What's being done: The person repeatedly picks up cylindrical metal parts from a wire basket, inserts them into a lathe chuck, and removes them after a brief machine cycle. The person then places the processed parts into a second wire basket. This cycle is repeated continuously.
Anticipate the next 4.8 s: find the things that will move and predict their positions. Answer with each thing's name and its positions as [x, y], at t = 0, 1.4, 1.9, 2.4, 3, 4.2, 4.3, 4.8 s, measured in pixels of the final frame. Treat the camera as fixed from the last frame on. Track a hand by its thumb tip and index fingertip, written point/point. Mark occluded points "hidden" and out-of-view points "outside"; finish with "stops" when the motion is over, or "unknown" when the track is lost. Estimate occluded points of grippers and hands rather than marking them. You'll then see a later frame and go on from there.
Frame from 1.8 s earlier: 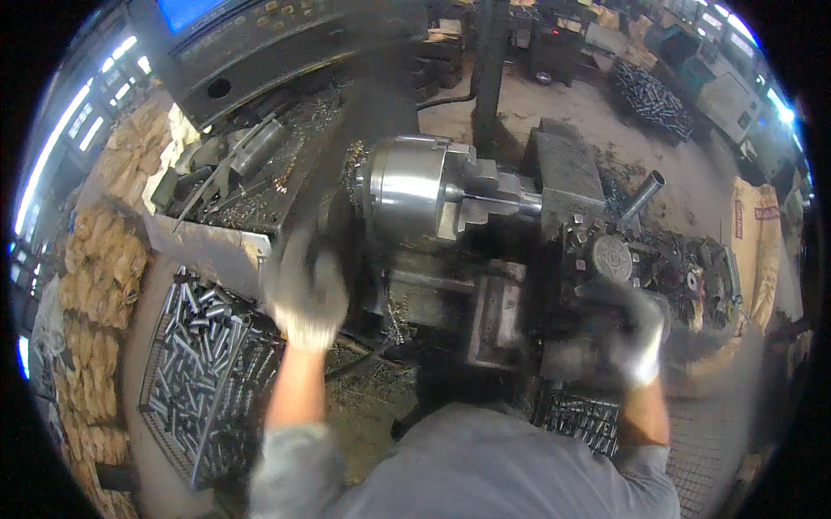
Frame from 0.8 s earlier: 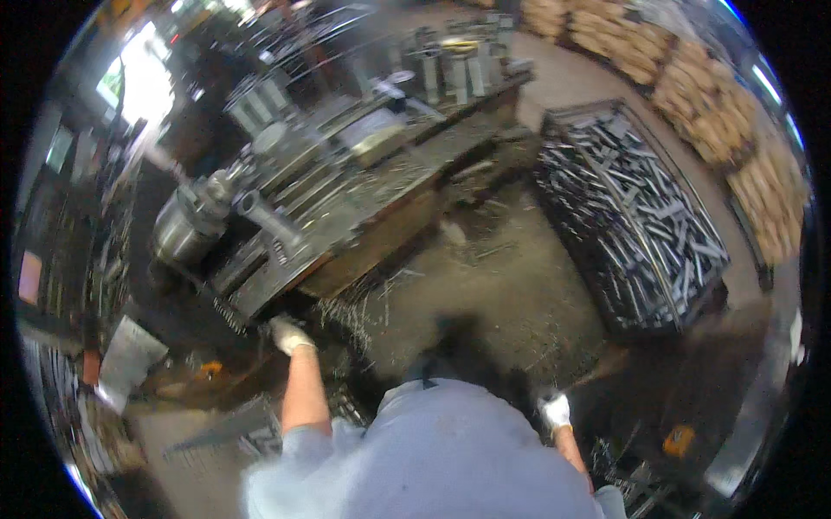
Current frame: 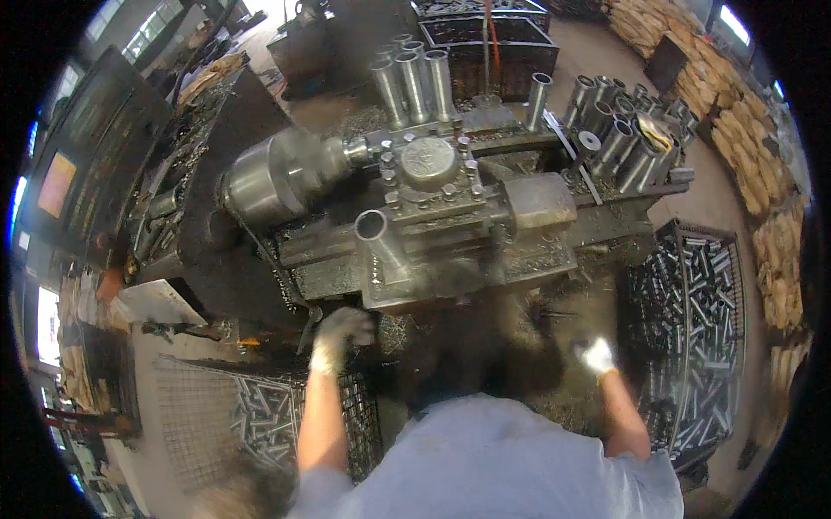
steel tube with flared end: [353, 152] [355, 152] [329, 210] [405, 314] [454, 262] stops
steel tube with flared end: [383, 245] [383, 245] [383, 245] [383, 245] [347, 250] [368, 156] stops
steel half sleeve: hidden hidden [381, 210] [374, 289] [374, 289] hidden hidden hidden
steel half sleeve: hidden hidden [374, 228] [379, 327] [335, 252] hidden hidden hidden
left hand: [344, 319]/[353, 313] [332, 358]/[319, 352] [350, 306]/[342, 279] [355, 310]/[377, 301] [345, 242]/[329, 226] [288, 180]/[281, 141] [291, 192]/[279, 162] [251, 367]/[260, 364]
right hand: [574, 346]/[579, 343] [372, 172]/[380, 158] [390, 232]/[390, 178] [423, 347]/[423, 323] [421, 323]/[422, 303] [402, 172]/[402, 157] [395, 175]/[396, 158] [376, 173]/[371, 156]

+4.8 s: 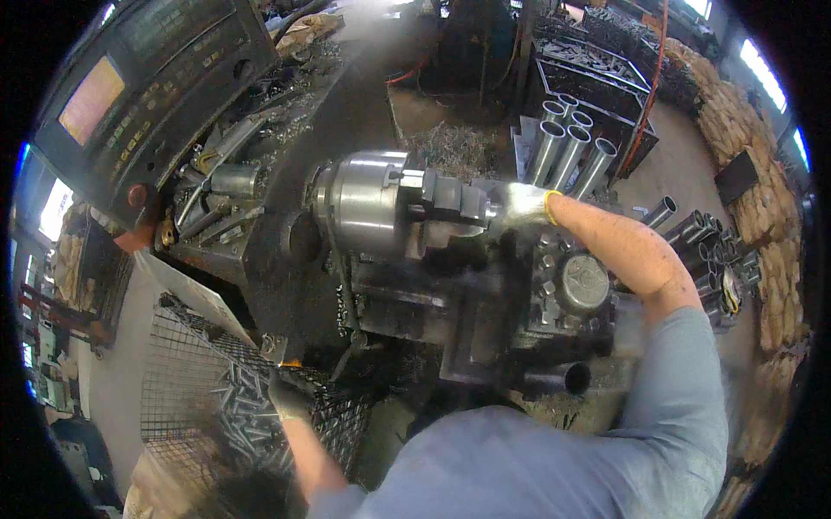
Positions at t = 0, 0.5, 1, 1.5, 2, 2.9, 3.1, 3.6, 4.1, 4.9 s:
steel tube with flared end: [558, 379] [558, 379] [558, 379] [555, 378] outside outside stops
left hand: [269, 368]/[282, 369] [268, 356]/[259, 350] [194, 174]/[166, 143] [419, 464]/[412, 458] outside outside outside outside outside unknown
right hand: [493, 233]/[486, 207] [644, 257]/[652, 234] [639, 386]/[643, 377] [552, 375]/[561, 355] outside outside outside unknown

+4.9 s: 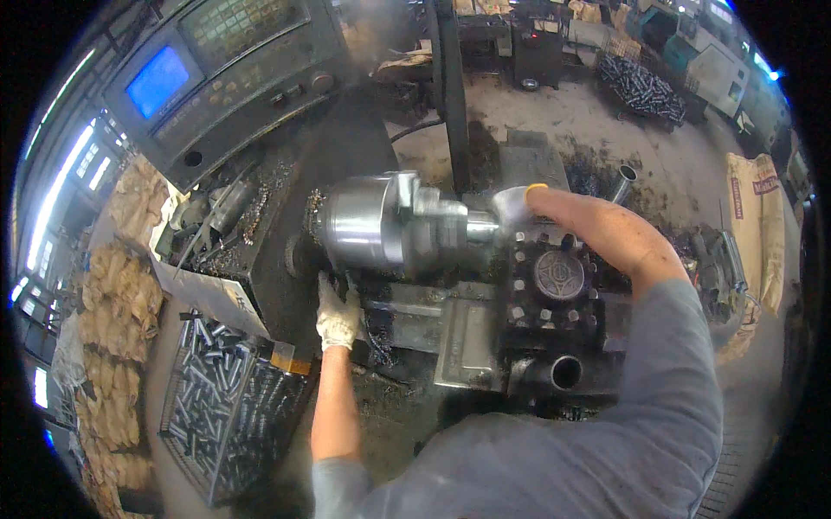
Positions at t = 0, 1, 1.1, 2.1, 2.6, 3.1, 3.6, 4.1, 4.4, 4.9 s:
steel tube with flared end: [476, 227] [466, 359] [469, 359] hidden hidden hidden hidden hidden hidden hidden
steel tube with flared end: [549, 374] [549, 374] [549, 374] [402, 372] [443, 225] [475, 222] [469, 212] [461, 230] [461, 230] hidden
steel half sleeve: hidden [468, 349] [471, 349] [476, 336] [460, 226] hidden hidden hidden hidden hidden
steel half sleeve: hidden hidden hidden [397, 360] [453, 244] hidden hidden hidden hidden hidden
left hand: [353, 284]/[323, 264] [467, 343]/[473, 339] [465, 343]/[472, 339] [399, 333]/[421, 338] [376, 296]/[391, 270] [299, 383]/[312, 380] [287, 374]/[297, 372] [299, 143]/[265, 108] [319, 152]/[273, 122] outside
right hand: [494, 244]/[503, 229] [461, 384]/[466, 366] [465, 386]/[471, 369] [475, 362]/[487, 343] [470, 266]/[473, 209] [495, 248]/[491, 227] [487, 228]/[480, 196] [497, 383]/[495, 361] [487, 411]/[483, 394] [379, 485]/[378, 480]

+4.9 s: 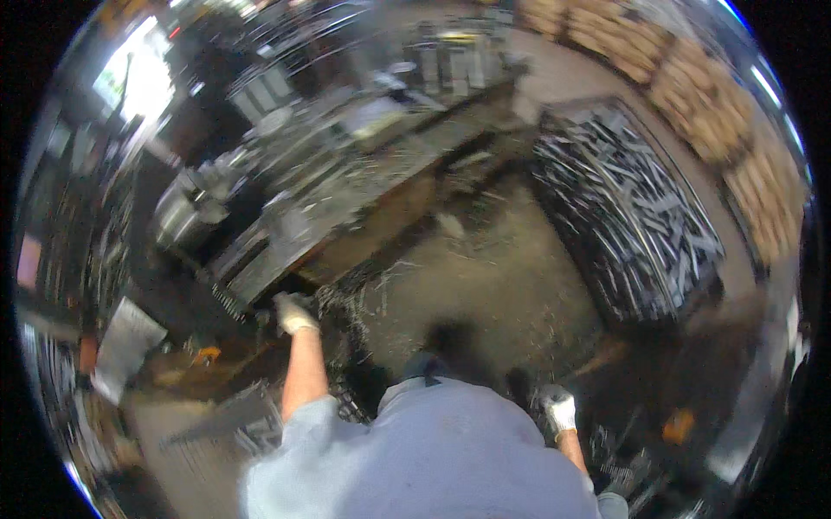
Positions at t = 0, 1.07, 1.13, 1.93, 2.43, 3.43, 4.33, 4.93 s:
steel tube with flared end: [238, 162] [238, 162] [238, 162] [238, 162] [238, 162] [238, 162] [252, 145] [269, 237]
steel tube with flared end: hidden hidden hidden [573, 132] [547, 147] [260, 199] [253, 180] [253, 180]
steel tube with flared end: hidden hidden hidden [620, 164] [552, 147] hidden [311, 159] [311, 159]
left hand: [280, 290]/[286, 284] [485, 207]/[480, 201] [515, 183]/[512, 174] [562, 149]/[563, 144] [547, 159]/[547, 147] [291, 211]/[272, 200] [198, 193]/[174, 187] [268, 236]/[273, 233]
right hand: [538, 394]/[540, 390] [592, 195]/[598, 194] [601, 177]/[609, 177] [614, 168]/[620, 173] [571, 158]/[559, 152] [320, 162]/[310, 160] [270, 142]/[272, 132] [295, 251]/[297, 220]

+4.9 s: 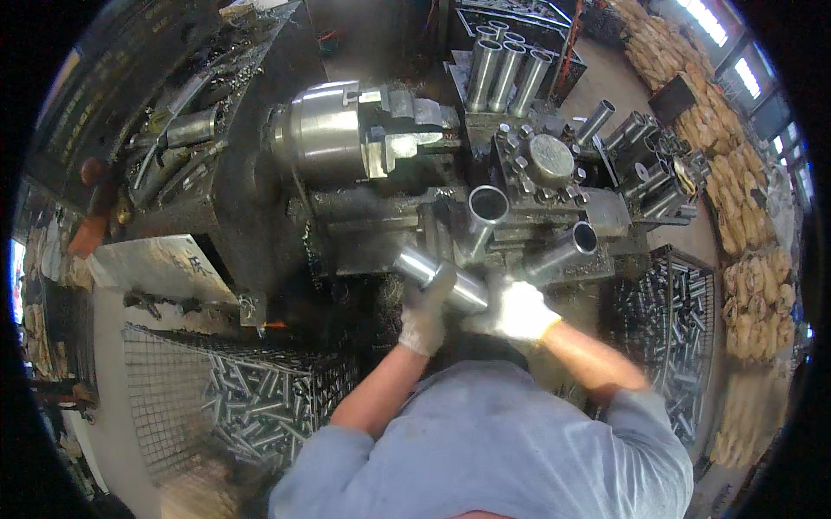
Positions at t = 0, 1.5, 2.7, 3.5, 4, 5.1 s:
steel tube with flared end: [444, 280] [388, 301] [458, 127] [449, 122] [449, 122] hidden
steel tube with flared end: [562, 253] [562, 253] [562, 253] [562, 253] [562, 253] outside
steel half sleeve: [461, 287] [447, 265] hidden hidden hidden hidden
steel half sleeve: [452, 298] [375, 305] hidden hidden hidden hidden
left hand: [443, 278]/[438, 265] [338, 279]/[379, 260] [261, 343]/[268, 335] [217, 289]/[188, 284] [178, 153]/[147, 142] outside
right hand: [468, 319]/[481, 276] [446, 273]/[447, 264] [475, 151]/[479, 137] [598, 131]/[597, 116] [619, 270]/[618, 254] outside

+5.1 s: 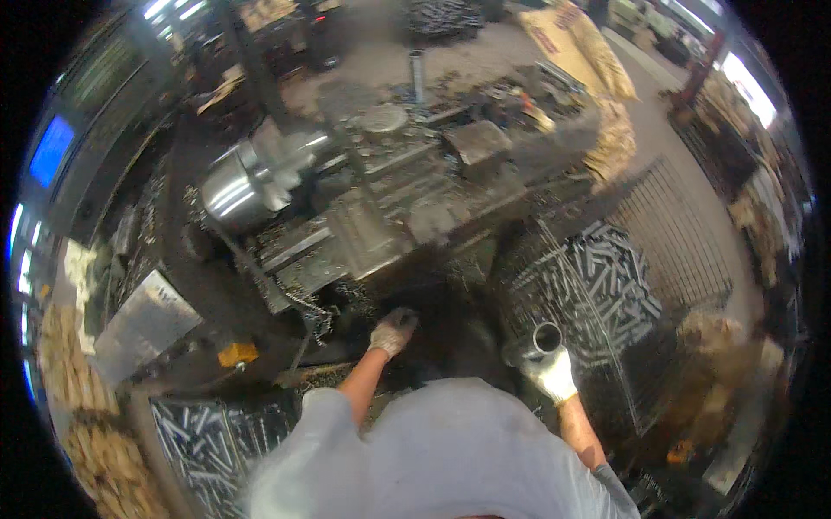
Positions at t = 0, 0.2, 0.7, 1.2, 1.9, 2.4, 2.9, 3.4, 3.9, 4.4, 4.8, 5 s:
steel tube with flared end: [309, 143] [309, 143] [309, 143] [309, 143] [315, 152] [369, 30] [354, 231] [393, 249] [464, 257] hidden hidden hidden
steel tube with flared end: [534, 345] [483, 271] [427, 196] [420, 180] [420, 180] [420, 180] [420, 180] [420, 180] [420, 180] [411, 194] [304, 265] [325, 215]
steel half sleeve: hidden hidden hidden hidden hidden [386, 46] [363, 239] [394, 242] [377, 237] [377, 237] [366, 220] [338, 212]
steel half sleeve: hidden hidden hidden hidden hidden [376, 48] [346, 248] [374, 252] [356, 271] [347, 281] [312, 281] [335, 231]
left hand: [412, 322]/[408, 316] [322, 344]/[324, 346] [241, 386]/[235, 392] [310, 320]/[310, 322] [346, 311]/[342, 316] [313, 295]/[309, 291] [322, 174]/[335, 174] [344, 217]/[344, 198] [341, 248]/[354, 237] [333, 256]/[351, 255] [299, 245]/[319, 235] [326, 225]/[327, 218]
right hand: [515, 356]/[522, 351] [474, 295]/[480, 279] [436, 220]/[430, 197] [380, 101]/[371, 90] [334, 147]/[339, 139] [370, 59]/[381, 28] [354, 276]/[351, 240] [389, 262]/[381, 251] [496, 285]/[503, 267] [415, 224]/[412, 196] [360, 233]/[368, 223] [329, 244]/[344, 220]

